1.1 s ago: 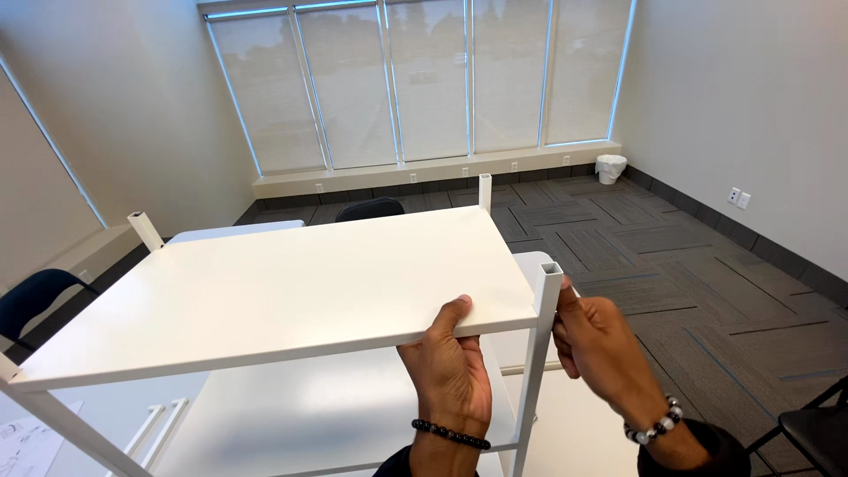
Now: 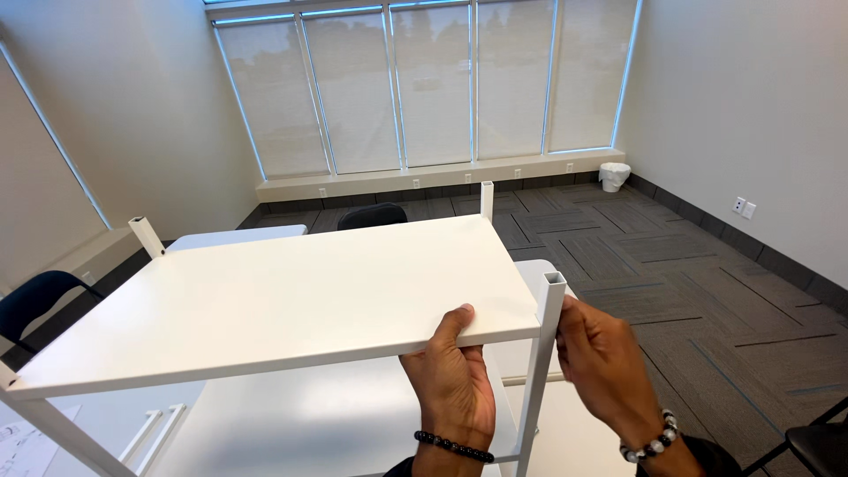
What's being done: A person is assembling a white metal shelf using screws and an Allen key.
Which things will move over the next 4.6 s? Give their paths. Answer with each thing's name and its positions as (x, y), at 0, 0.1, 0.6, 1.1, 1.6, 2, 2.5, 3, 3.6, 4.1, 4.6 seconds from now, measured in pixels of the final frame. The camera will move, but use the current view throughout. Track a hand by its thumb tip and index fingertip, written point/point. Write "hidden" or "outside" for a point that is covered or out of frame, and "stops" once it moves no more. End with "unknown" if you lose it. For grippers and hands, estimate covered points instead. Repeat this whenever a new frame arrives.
white metal shelf panel: (294, 295) (294, 296) (292, 296) (294, 296) (293, 297) (293, 297) (295, 298) (296, 302) (295, 297) (309, 302) (294, 277)
right hand: (566, 303)/(565, 351) (581, 300)/(564, 355) (565, 321)/(555, 323) (566, 318)/(554, 340) (560, 315)/(560, 353) (569, 327)/(561, 325) (566, 307)/(551, 347) (567, 327)/(551, 330) (561, 317)/(533, 330) (556, 302)/(585, 353) (557, 333)/(545, 324)

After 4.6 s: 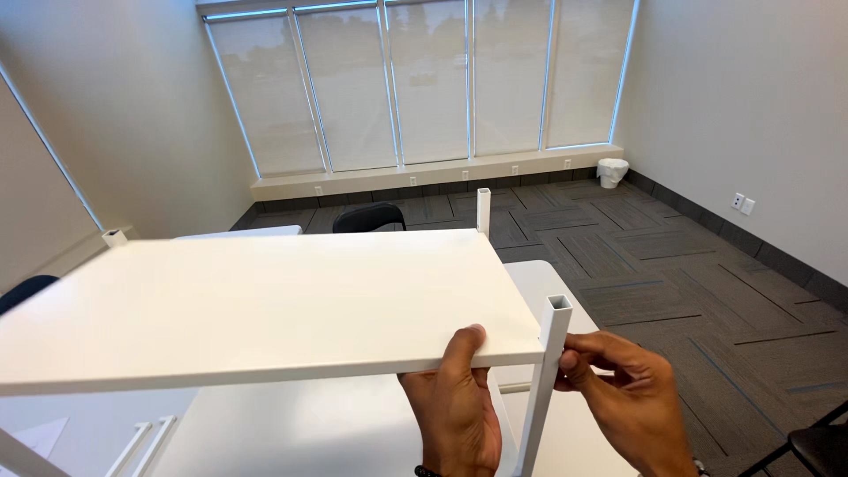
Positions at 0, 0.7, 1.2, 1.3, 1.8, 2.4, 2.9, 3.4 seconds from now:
white metal shelf panel: (278, 299) (288, 299) (288, 314) (288, 314) (291, 317) (286, 320) (283, 319) (278, 320)
right hand: (563, 355)/(549, 343) (565, 360)/(560, 337) (567, 351)/(559, 340) (564, 347)/(557, 342) (574, 316)/(597, 380) (568, 331)/(566, 358) (572, 319)/(575, 380) (565, 322)/(562, 370)

